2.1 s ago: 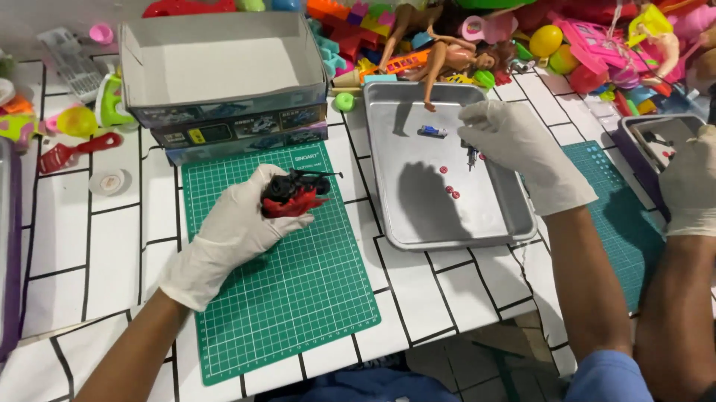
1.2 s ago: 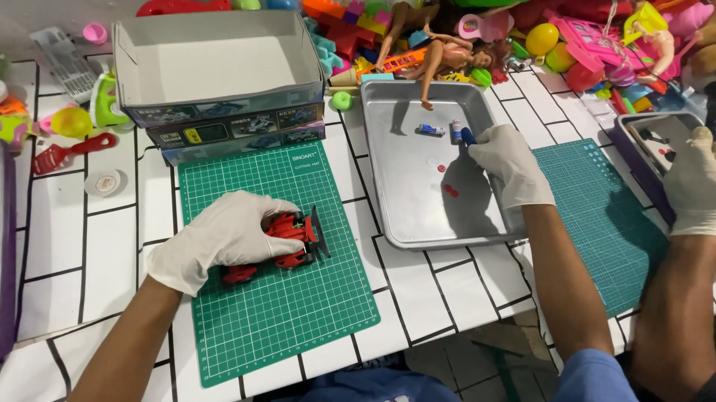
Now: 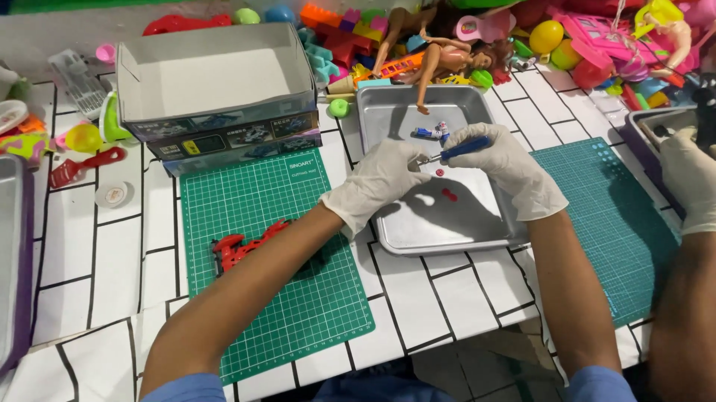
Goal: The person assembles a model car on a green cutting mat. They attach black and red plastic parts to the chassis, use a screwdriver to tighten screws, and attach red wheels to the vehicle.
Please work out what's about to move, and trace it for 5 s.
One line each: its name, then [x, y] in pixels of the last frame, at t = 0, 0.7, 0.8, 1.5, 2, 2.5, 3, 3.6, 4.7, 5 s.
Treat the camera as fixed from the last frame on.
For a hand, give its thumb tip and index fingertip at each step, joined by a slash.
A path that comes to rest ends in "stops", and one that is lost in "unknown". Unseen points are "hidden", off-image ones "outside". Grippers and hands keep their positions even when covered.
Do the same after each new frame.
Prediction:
blue-handled screwdriver: [460, 150] [454, 159] [453, 158] [460, 145] [463, 141] [463, 136] [456, 140] [463, 135] [451, 132] [450, 138]
left hand: [432, 181]/[428, 162] [411, 174]/[412, 172] [407, 178]/[411, 176] [393, 173]/[394, 179] [393, 143]/[398, 147] [448, 145]/[439, 132] [431, 142]/[426, 142] [421, 136]/[426, 129] [408, 140]/[415, 141] [410, 150]/[418, 151]
right hand: [439, 168]/[440, 146] [431, 176]/[432, 155] [431, 174]/[433, 151] [448, 156]/[445, 145] [451, 153]/[447, 135] [453, 143]/[447, 134] [455, 147]/[452, 134] [482, 117]/[469, 144] [456, 127]/[450, 124] [456, 132]/[449, 132]

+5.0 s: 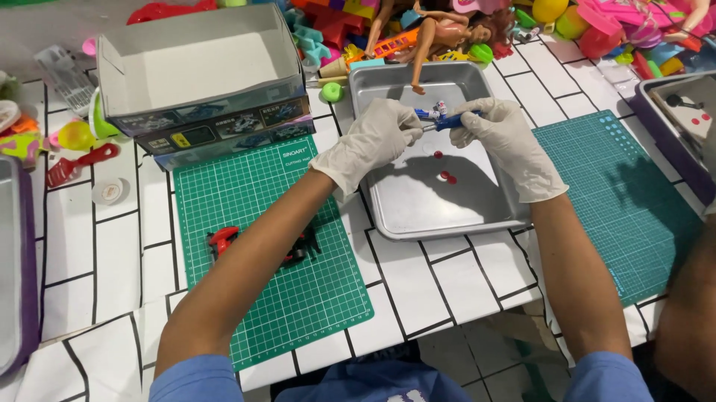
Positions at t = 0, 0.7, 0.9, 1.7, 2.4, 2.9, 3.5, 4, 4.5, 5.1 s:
blue-handled screwdriver: [452, 122] [462, 109] [459, 106] [459, 109] [451, 141] [450, 145] [453, 146] [433, 145] stops
small red roller wheel: [437, 154] [437, 154] [437, 154] [437, 154] [437, 154] [437, 154] [437, 154] [437, 154] [435, 160] [450, 175]
left hand: [411, 136]/[419, 137] [438, 111]/[441, 102] [432, 105]/[434, 84] [420, 116]/[421, 74] [309, 184]/[310, 148] [252, 283]/[238, 208] [257, 295]/[238, 213] [247, 288]/[229, 205] [240, 279]/[230, 204] [232, 279]/[232, 208]
right hand: [458, 115]/[451, 115] [472, 106]/[460, 102] [468, 107]/[462, 97] [459, 113]/[455, 102] [463, 148]/[453, 130] [489, 135]/[471, 136] [473, 142]/[479, 141] [452, 173]/[433, 162] [444, 161]/[433, 158] [459, 178]/[449, 170]

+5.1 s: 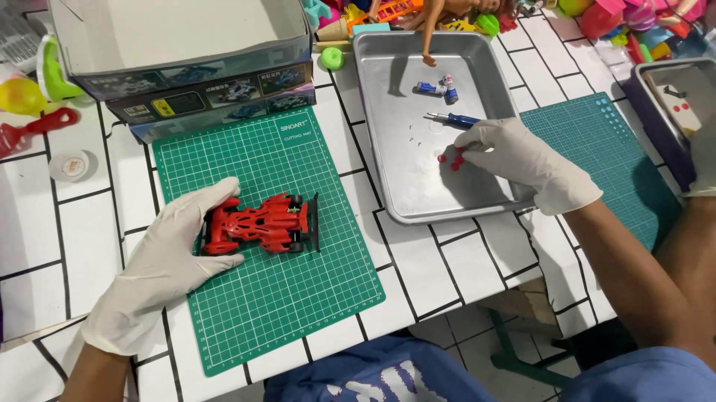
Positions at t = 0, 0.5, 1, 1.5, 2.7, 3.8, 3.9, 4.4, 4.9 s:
red and black model car: [258, 226] [258, 231] [269, 244] [265, 234] [279, 240] [276, 241] [277, 241] [269, 221] [278, 216]
small red roller wheel: [460, 151] [526, 102] [467, 151] [481, 145] [348, 250] [342, 251] [340, 251] [333, 207] [322, 176]
small red roller wheel: [455, 166] [455, 166] [455, 166] [455, 166] [455, 166] [455, 166] [455, 166] [455, 166] [436, 176]
left hand: [237, 261]/[235, 183] [243, 275]/[238, 181] [226, 252]/[267, 191] [246, 263]/[256, 173] [267, 253]/[279, 181] [267, 249]/[276, 183] [265, 249]/[278, 181] [260, 233]/[250, 170] [284, 257]/[244, 181]
right hand: [470, 155]/[458, 146] [530, 105]/[525, 99] [478, 151]/[466, 150] [484, 148]/[483, 146] [352, 252]/[338, 241] [342, 254]/[338, 246] [342, 256]/[337, 246] [467, 166]/[460, 159] [466, 162]/[461, 165]

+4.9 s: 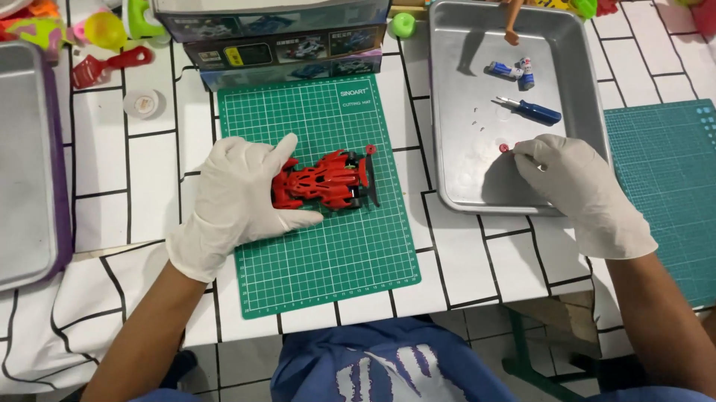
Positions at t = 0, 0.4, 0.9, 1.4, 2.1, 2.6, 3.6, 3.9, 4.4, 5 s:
red and black model car: [321, 182] [326, 187] [324, 190] [324, 191] [324, 193] [324, 193] [324, 188] [327, 195] [345, 189] [343, 190]
small red roller wheel: [370, 148] [370, 146] [374, 149] [379, 152] [379, 152] [379, 152] [379, 152] [387, 171] [400, 206] [400, 208]
small red roller wheel: [490, 166] [468, 173] [386, 207] [387, 205] [386, 206] [388, 206] [383, 213] [378, 231] [348, 244] [348, 245]
left hand: [321, 223]/[293, 143] [319, 236]/[312, 157] [314, 234]/[320, 153] [317, 235]/[319, 154] [316, 234]/[319, 158] [318, 234]/[321, 159] [307, 226]/[301, 143] [304, 226]/[321, 163] [307, 178]/[360, 142] [368, 193]/[334, 170]
right hand: [523, 156]/[516, 158] [473, 174]/[470, 171] [396, 212]/[388, 203] [397, 207]/[389, 201] [384, 211]/[381, 197] [387, 215]/[389, 195] [519, 155]/[502, 147] [531, 151]/[517, 138] [535, 151]/[523, 147] [528, 140]/[523, 135]

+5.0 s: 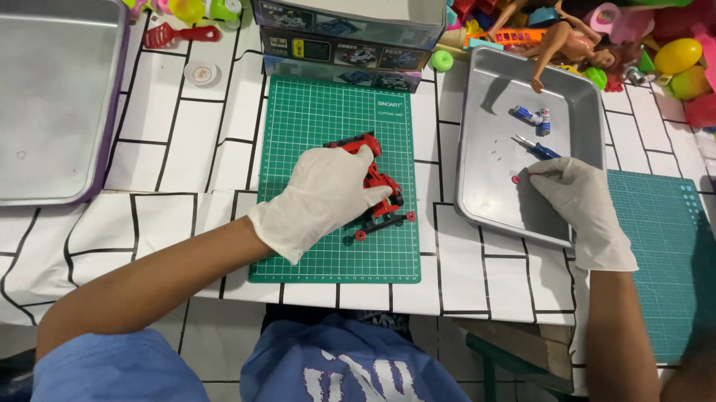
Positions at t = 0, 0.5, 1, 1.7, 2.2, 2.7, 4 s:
red and black model car: [367, 184] [369, 196] [349, 180] [353, 180] stops
small red roller wheel: [411, 216] [327, 234] [318, 200] [305, 149] [314, 145] stops
small red roller wheel: [360, 236] hidden hidden [356, 131] [363, 131] stops
small red roller wheel: [530, 175] [530, 177] hidden hidden [413, 211] [395, 210] [395, 183]
left hand: [390, 191]/[361, 166] [350, 191]/[402, 200] [327, 183]/[353, 184] [376, 218]/[400, 200] [380, 199]/[392, 198] [378, 197]/[387, 200] [351, 182]/[393, 179]
right hand: [535, 177]/[531, 173] [540, 185]/[528, 177] [541, 183]/[534, 175] [546, 172]/[542, 167] [413, 220]/[413, 204] [400, 222]/[394, 209] [524, 186]/[511, 178]

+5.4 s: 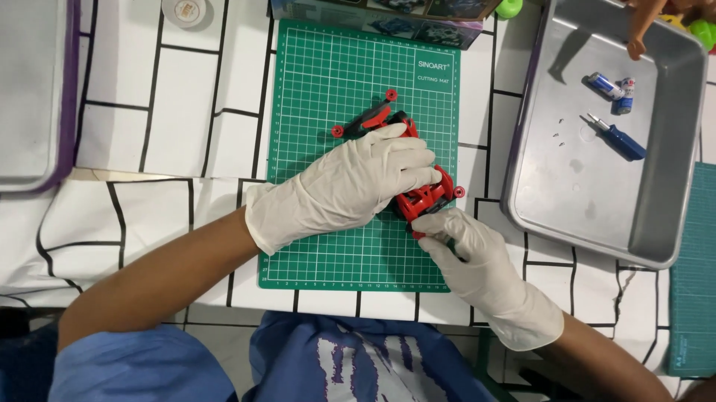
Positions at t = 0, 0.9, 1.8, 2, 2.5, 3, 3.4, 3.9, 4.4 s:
red and black model car: [399, 165] [397, 168] [396, 169] [397, 168] [397, 167] [399, 169] [401, 172] [399, 195] [395, 201]
small red roller wheel: [338, 131] [338, 131] [338, 131] [338, 131] [338, 131] [338, 131] [342, 133] [391, 127] [387, 130]
small red roller wheel: [392, 95] [392, 95] [392, 95] [392, 95] [392, 95] [392, 95] [379, 90] [430, 130] [431, 135]
small red roller wheel: [460, 191] [460, 191] [460, 191] [460, 191] [460, 191] [460, 191] [481, 205] [426, 282] [412, 289]
left hand: [409, 169]/[436, 174] [403, 179]/[428, 177] [400, 177]/[435, 175] [402, 175]/[434, 177] [401, 177]/[435, 177] [399, 190]/[448, 177] [436, 252]/[450, 162] [426, 243]/[425, 235] [432, 195]/[398, 185]
right hand: [426, 239]/[418, 229] [418, 236]/[413, 225] [413, 241]/[415, 234] [410, 245]/[408, 237] [414, 241]/[406, 226] [416, 250]/[425, 215] [563, 156]/[569, 143] [555, 143]/[555, 132] [568, 140]/[567, 125]

